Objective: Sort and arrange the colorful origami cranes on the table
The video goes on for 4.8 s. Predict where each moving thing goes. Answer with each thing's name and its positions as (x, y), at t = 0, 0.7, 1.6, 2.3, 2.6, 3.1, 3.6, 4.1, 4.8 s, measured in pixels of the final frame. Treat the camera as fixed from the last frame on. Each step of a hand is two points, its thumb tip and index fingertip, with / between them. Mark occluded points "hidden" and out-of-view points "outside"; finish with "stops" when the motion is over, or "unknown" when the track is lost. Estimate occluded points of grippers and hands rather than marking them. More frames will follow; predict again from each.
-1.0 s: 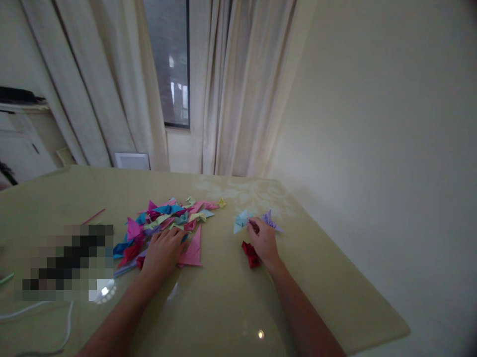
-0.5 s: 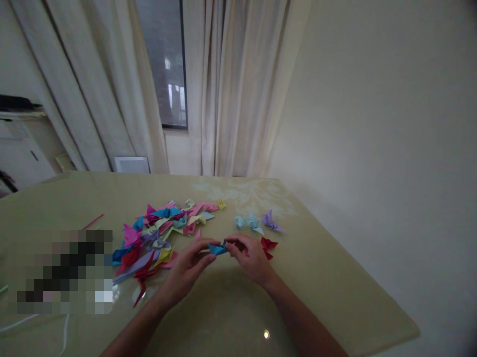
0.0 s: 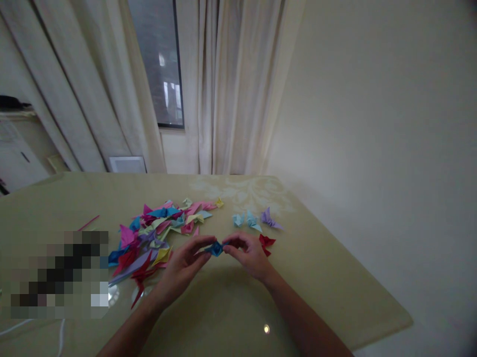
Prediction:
blue origami flower: (215, 249) (237, 253) stops
pink paper airplane: hidden (194, 247) (204, 251) (238, 220) (265, 204) (263, 208) (252, 214) (245, 218) (231, 227)
pink paper airplane: hidden hidden hidden (176, 286) (199, 263) (204, 258) (202, 263) (203, 258) (206, 249)
yellow origami flower: hidden hidden hidden hidden hidden (200, 240) (201, 243) (206, 223) (206, 223)
left hand: (211, 252)/(214, 239) (191, 253)/(192, 246) (195, 255)/(198, 247) (186, 252)/(188, 251) (197, 257)/(206, 255) (197, 253)/(200, 244) (195, 260)/(198, 245) (204, 261)/(201, 241) (201, 256)/(203, 247)
right hand: (221, 247)/(221, 244) (242, 232)/(242, 235) (225, 247)/(223, 248) (248, 225)/(247, 224) (275, 210)/(273, 209) (271, 212)/(269, 214) (260, 217)/(259, 220) (254, 221)/(252, 223) (243, 229)/(240, 231)

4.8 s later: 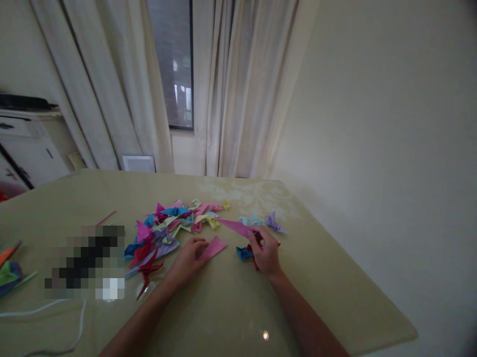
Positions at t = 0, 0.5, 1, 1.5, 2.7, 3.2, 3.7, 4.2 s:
pink paper airplane: (239, 228) (238, 228) (236, 233) (227, 250) (239, 243) (268, 290) stops
pink paper airplane: (213, 248) (212, 239) (200, 229) (215, 235) (196, 230) hidden hidden hidden
pale green paper pinwheel: hidden hidden hidden hidden hidden (174, 224) (206, 218) (248, 194)
left hand: (209, 254)/(210, 245) (213, 246)/(213, 244) (203, 233)/(204, 241) (211, 241)/(213, 240) (201, 240)/(206, 236) (173, 230)/(174, 227) (190, 236)/(195, 229) (201, 240)/(206, 224)
right hand: (250, 231)/(247, 232) (249, 233)/(246, 232) (247, 238)/(241, 235) (242, 244)/(237, 245) (252, 239)/(249, 240) (283, 284)/(280, 286) (269, 268)/(267, 257) (254, 190)/(257, 191)

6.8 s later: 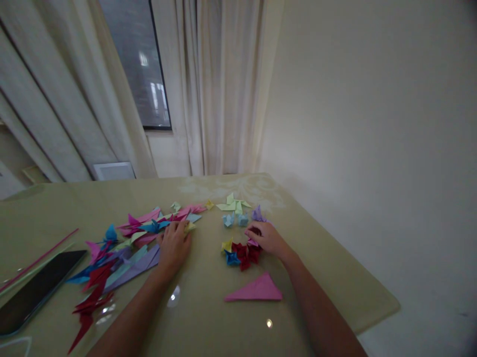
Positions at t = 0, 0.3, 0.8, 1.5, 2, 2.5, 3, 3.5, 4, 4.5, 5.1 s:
green origami flower: (189, 226) (193, 225) (214, 258) stops
light blue paper airplane: (194, 218) (194, 218) (195, 218) (204, 224) (278, 297) (254, 312) (248, 314) stops
purple paper airplane: (141, 265) (141, 265) (141, 265) (141, 265) (141, 265) (141, 265) (161, 263) (184, 261) (212, 258) (250, 303) (229, 325)
light blue paper airplane: (129, 264) (129, 264) (129, 264) (129, 264) (129, 264) (129, 264) (129, 264) (129, 264) (129, 264) (151, 254) (177, 243)
left hand: (187, 231)/(188, 222) (196, 227)/(195, 220) (196, 230)/(198, 222) (197, 230)/(200, 227) (268, 307)/(271, 290) (247, 322)/(242, 295) (152, 259)/(157, 254) (166, 251)/(167, 256) (201, 273)/(204, 256) (155, 255)/(164, 252) (176, 246)/(182, 244)
right hand: (246, 231)/(248, 236) (253, 225)/(252, 227) (247, 229)/(249, 233) (248, 225)/(249, 230) (248, 225)/(249, 230) (247, 227)/(248, 232) (249, 223)/(248, 225) (234, 233)/(232, 231) (214, 260)/(217, 260) (266, 291)/(267, 311) (238, 305)/(239, 295)

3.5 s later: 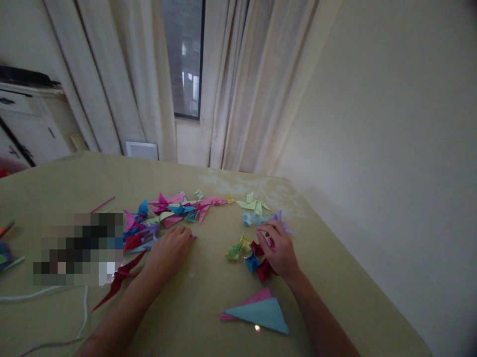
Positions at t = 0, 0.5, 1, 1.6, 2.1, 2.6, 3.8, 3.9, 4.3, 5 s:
pink paper airplane: (258, 297) (258, 297) (258, 297) (258, 297) hidden hidden hidden (249, 301) (250, 310) (250, 310)
purple paper airplane: (211, 249) (235, 253) (269, 309) (249, 325) (252, 320) (249, 327) hidden hidden hidden hidden
light blue paper airplane: (167, 240) (167, 240) (185, 236) (204, 231) (244, 296) (262, 314) (256, 320) (255, 320) (245, 327) (249, 333)
red origami crane: (120, 278) (120, 278) (120, 278) (120, 278) (120, 278) (144, 257) (239, 229) (240, 228) (242, 230) (242, 225)
left hand: (190, 235)/(189, 240) (229, 265)/(232, 250) (181, 237)/(187, 236) (202, 234)/(205, 232) (220, 253)/(226, 254) (139, 269)/(149, 266) (229, 220)/(231, 220) (226, 219)/(227, 215) (234, 233)/(238, 226) (202, 229)/(207, 215)
right hand: (259, 233)/(256, 232) (242, 256)/(242, 257) (290, 300)/(285, 320) (261, 306)/(261, 296) (263, 294)/(258, 303) (275, 307)/(273, 296) unknown

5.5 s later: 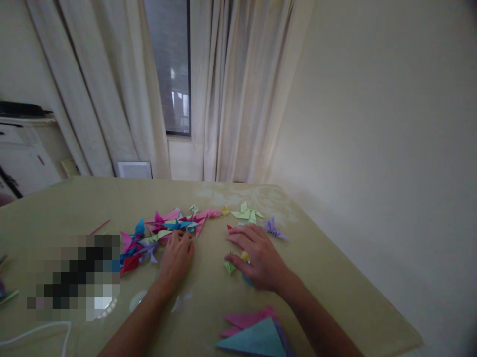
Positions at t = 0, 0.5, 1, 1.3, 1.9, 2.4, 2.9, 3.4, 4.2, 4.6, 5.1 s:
pink paper airplane: (200, 225) (200, 225) (200, 225) (200, 225) (200, 225) (200, 225) (200, 225) (200, 225) (204, 228) (206, 220) (234, 237)
light blue origami flower: hidden (204, 233) (234, 237) (245, 245) (241, 270) stops
blue origami crane: (179, 226) (179, 226) (179, 226) (181, 224) (219, 248) (266, 221) (275, 232) stops
magenta origami crane: hidden hidden (196, 219) (196, 219) (196, 219) (190, 220) (199, 224) (224, 233) (234, 228) (225, 237) (225, 237)
left hand: (189, 242)/(191, 236) (199, 243)/(206, 236) (185, 234)/(186, 224) (177, 232)/(177, 225) (209, 250)/(216, 248) (196, 231)/(198, 218) (203, 228)/(199, 220) (218, 243)/(223, 233) (200, 234)/(202, 231) (202, 229)/(205, 225) (206, 227)/(208, 220)
right hand: (226, 257)/(225, 240) (217, 242)/(216, 226) (233, 242)/(232, 234) (244, 246)/(242, 229) (219, 244)/(219, 244) (269, 219)/(267, 219) (268, 219)/(268, 221) (228, 236)/(227, 237) (239, 224)/(238, 225) (227, 227)/(223, 217) (242, 230)/(240, 229)

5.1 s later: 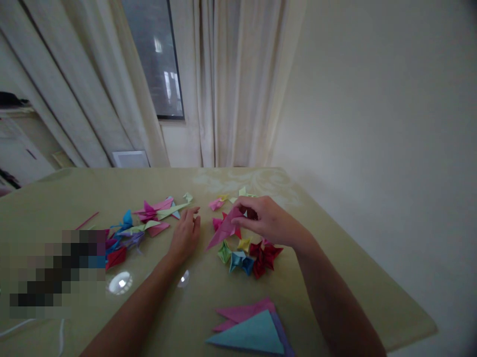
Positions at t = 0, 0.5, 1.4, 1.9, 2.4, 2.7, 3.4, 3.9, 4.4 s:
pink paper airplane: (226, 227) (244, 299) (249, 320) stops
pink origami crane: (216, 204) (213, 206) (168, 240) (158, 241) (193, 240) (242, 203) (250, 217) (254, 221) hidden
pale green origami crane: (143, 227) (143, 227) (143, 227) (143, 227) (143, 227) (147, 227) (157, 226) (196, 241) (207, 212)
magenta origami crane: (148, 212) (148, 212) (148, 212) (148, 212) (148, 212) (148, 212) (179, 218) (183, 217) (183, 217)
left hand: (199, 216)/(201, 208) (212, 212)/(216, 205) (195, 231)/(193, 220) (186, 236)/(190, 225) (181, 235)/(194, 224) (165, 225)/(158, 218) (162, 221)/(166, 216) (195, 243)/(197, 238) (181, 233)/(183, 224)
right hand: (233, 220)/(230, 218) (268, 283)/(266, 282) (250, 285)/(245, 269) (186, 250)/(187, 241) (198, 236)/(198, 237) (248, 203)/(246, 205) (258, 212)/(253, 213) (197, 233)/(194, 232) (217, 213)/(211, 215)

